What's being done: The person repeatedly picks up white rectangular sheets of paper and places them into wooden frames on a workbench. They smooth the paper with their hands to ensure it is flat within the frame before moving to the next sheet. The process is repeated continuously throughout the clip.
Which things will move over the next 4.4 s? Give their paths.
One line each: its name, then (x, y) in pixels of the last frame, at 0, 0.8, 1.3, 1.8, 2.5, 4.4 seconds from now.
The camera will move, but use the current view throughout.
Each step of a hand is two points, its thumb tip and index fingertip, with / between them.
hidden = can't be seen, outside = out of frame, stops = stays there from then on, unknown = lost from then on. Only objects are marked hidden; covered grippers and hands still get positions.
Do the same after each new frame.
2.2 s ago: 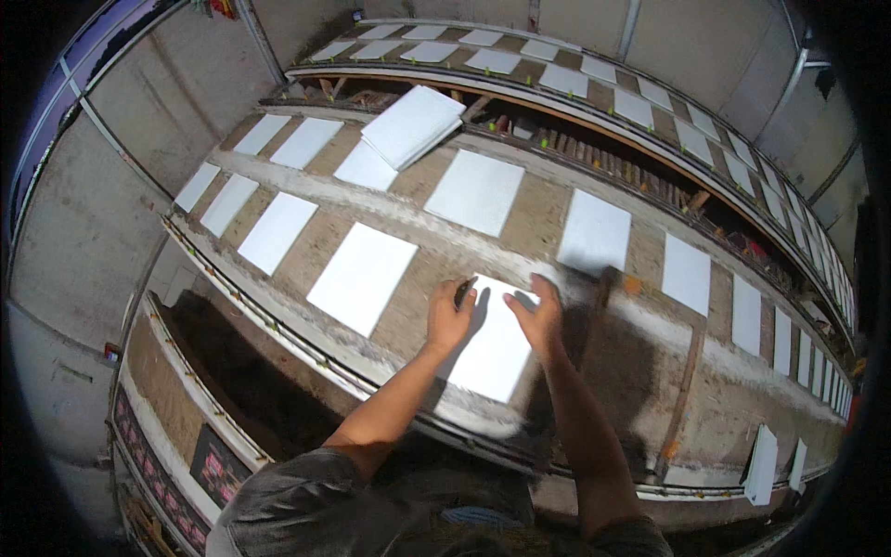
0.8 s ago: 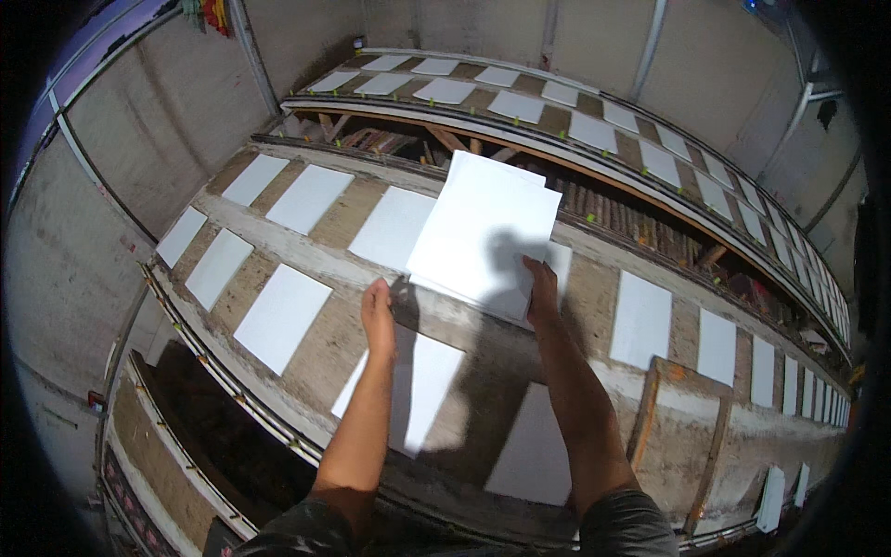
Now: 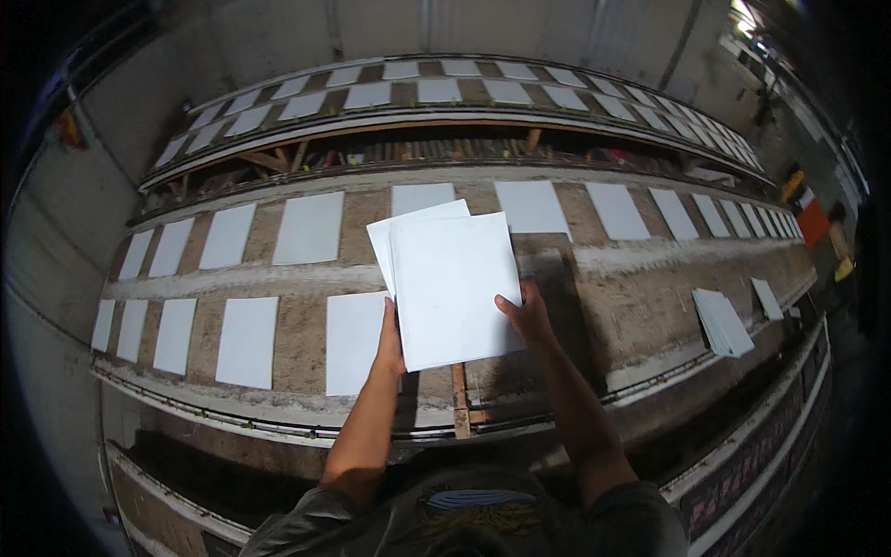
stack of white sheets: (450, 285) (621, 273) (662, 263) (674, 226) (665, 174) (659, 175)
stack of white sheets: (721, 322) (721, 322) (721, 322) (721, 322) (721, 322) (736, 274)
left hand: (397, 299)/(419, 295) (548, 287)/(540, 288) (614, 299)/(588, 285) (635, 255)/(607, 245) (656, 289)/(640, 268) (718, 289)/(705, 285)
right hand: (498, 300)/(505, 282) (623, 306)/(619, 293) (654, 305)/(648, 298) (669, 267)/(661, 262) (663, 196)/(660, 192) (736, 302)/(734, 294)

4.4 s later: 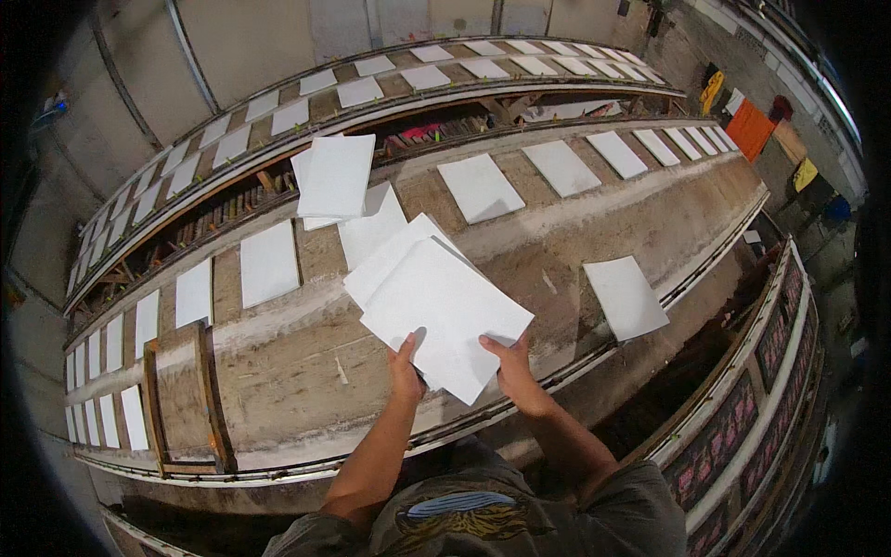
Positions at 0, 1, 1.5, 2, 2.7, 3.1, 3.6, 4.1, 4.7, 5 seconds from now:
stack of white sheets: (439, 306) (571, 152) (562, 131) stops
white sheet: (625, 297) (625, 297) (625, 297) (625, 297) (581, 295) (465, 321) (320, 354) (238, 374) (179, 392) (179, 404)
left hand: (413, 336)/(408, 325) (553, 287)/(526, 253) (559, 294)/(534, 258) (554, 285)/(530, 255) (536, 311)/(531, 303) (419, 338)/(414, 332) (288, 379)/(287, 374) (219, 389)/(217, 384) (177, 402)/(175, 397) (180, 416)/(178, 408)
right hand: (488, 339)/(504, 317) (575, 177)/(584, 184) (564, 148)/(570, 158) (586, 188)/(595, 192) (622, 288)/(616, 295) (510, 314)/(510, 303) (370, 348)/(374, 329) (288, 366)/(294, 356) (211, 391)/(216, 378) (211, 400)/(215, 388)

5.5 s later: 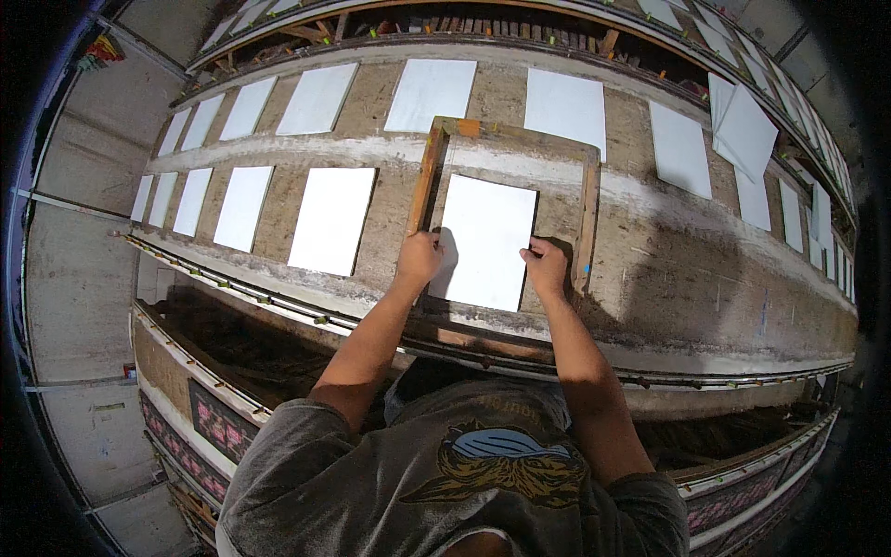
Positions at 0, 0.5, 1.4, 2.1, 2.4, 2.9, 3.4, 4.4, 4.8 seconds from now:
wooden frame: (498, 240) (498, 240) (498, 240) (498, 240) (502, 239) (502, 233) (600, 233) (639, 266) (637, 267)
left hand: (442, 248)/(436, 239) (440, 250)/(432, 245) (482, 237)/(475, 206) (478, 242)/(474, 211) (425, 240)/(402, 217) (412, 230)/(400, 222) (514, 230)/(499, 213) (568, 269)/(551, 252) (568, 269)/(550, 252)
right hand: (521, 251)/(532, 240) (517, 252)/(528, 241) (493, 236)/(512, 210) (488, 258)/(506, 226) (552, 284)/(586, 263) (568, 280)/(592, 272) (660, 279)/(678, 269) (678, 306)/(693, 294) (676, 306)/(691, 294)

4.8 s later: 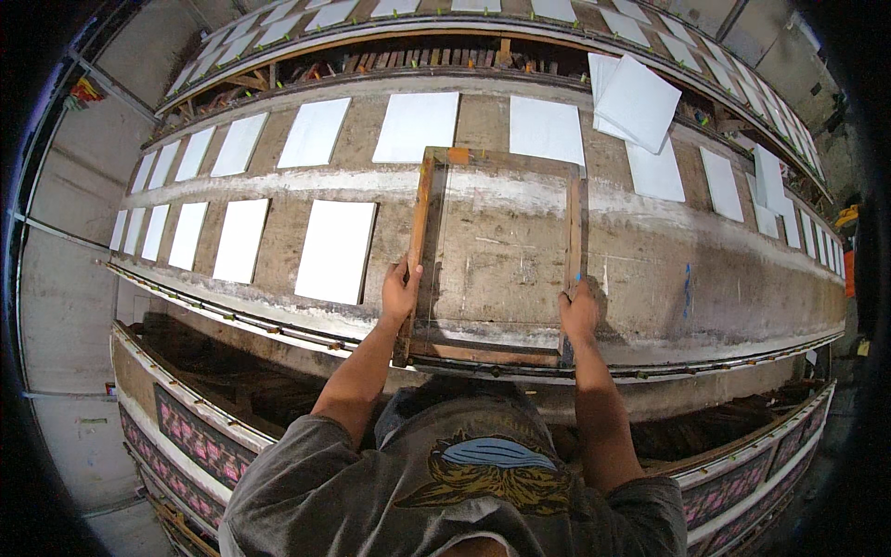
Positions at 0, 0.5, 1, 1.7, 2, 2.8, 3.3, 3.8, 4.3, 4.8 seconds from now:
white sheet: hidden hidden (640, 102) (640, 97) (639, 99) (499, 227) (489, 258) stops
left hand: (420, 266)/(408, 253) (420, 268)/(407, 254) (557, 216)/(545, 194) (609, 197)/(600, 177) (579, 154)/(565, 148) (453, 245)/(440, 227) (448, 279)/(441, 264) (444, 284)/(435, 274) (442, 283)/(436, 275) (455, 284)/(444, 263)
right hand: (561, 296)/(582, 281) (562, 294)/(582, 286) (611, 199)/(629, 198) (635, 137)/(650, 143) (644, 142)/(648, 143) (547, 247)/(555, 239) (537, 274)/(543, 265) (531, 280)/(538, 272) stops

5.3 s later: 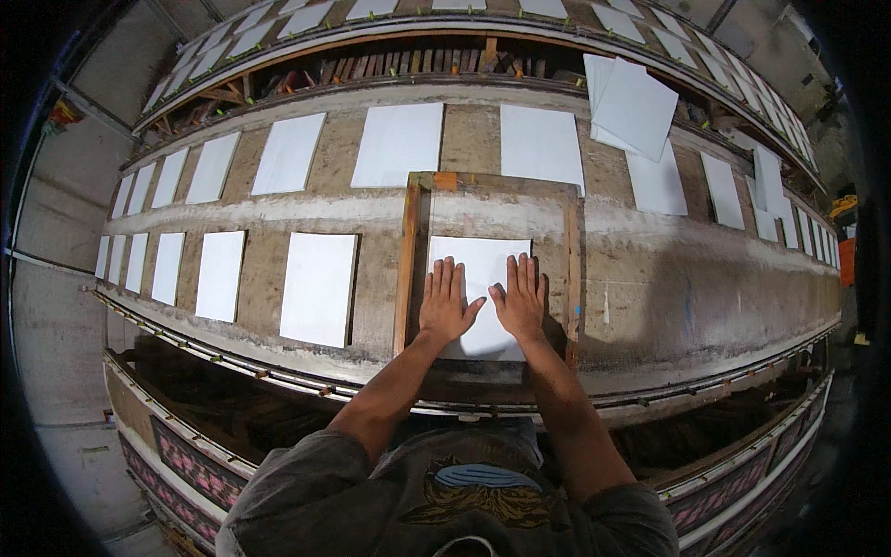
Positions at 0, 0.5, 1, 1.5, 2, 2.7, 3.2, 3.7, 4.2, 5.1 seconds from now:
wooden frame: (489, 290) (489, 290) (489, 290) (490, 293) (490, 288) (603, 264) (617, 285) (622, 291) stops
left hand: (481, 299)/(456, 263) (479, 301)/(455, 267) (477, 307)/(456, 270) (413, 298)/(390, 286) (404, 295)/(391, 293) (525, 285)/(511, 268) (552, 308)/(538, 300) (557, 311)/(541, 296) (555, 312)/(537, 297) (606, 238)/(593, 219)
right hand: (493, 288)/(515, 258) (490, 295)/(513, 265) (487, 320)/(507, 288) (556, 329)/(580, 314) (565, 330)/(584, 320) (658, 309)/(670, 298) (668, 324)/(677, 313) (669, 332)/(680, 319) (667, 332)/(679, 319) (638, 173)/(648, 171)

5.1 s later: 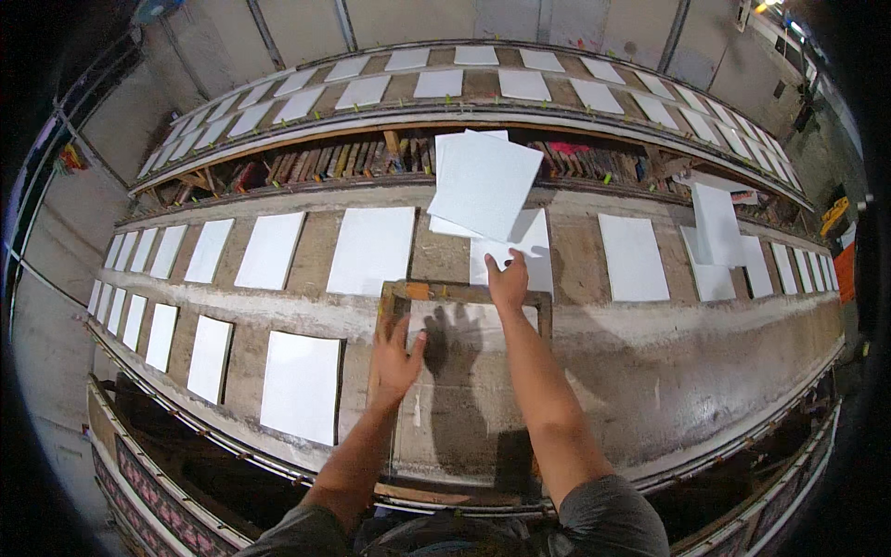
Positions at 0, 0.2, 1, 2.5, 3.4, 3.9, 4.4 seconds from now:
white sheet: (487, 185) (487, 184) (475, 202) (451, 401) stops
left hand: (422, 337)/(408, 317) (439, 340)/(429, 320) (407, 338)/(401, 329) (410, 410)/(405, 400) (415, 412)/(405, 406) (451, 395)/(439, 364) (450, 399)/(436, 368)
right hand: (491, 257)/(512, 252) (497, 234)/(517, 231) (502, 242)/(508, 242) (497, 403)/(508, 398) (494, 407)/(508, 400) (462, 386)/(484, 359) (462, 397)/(487, 369)

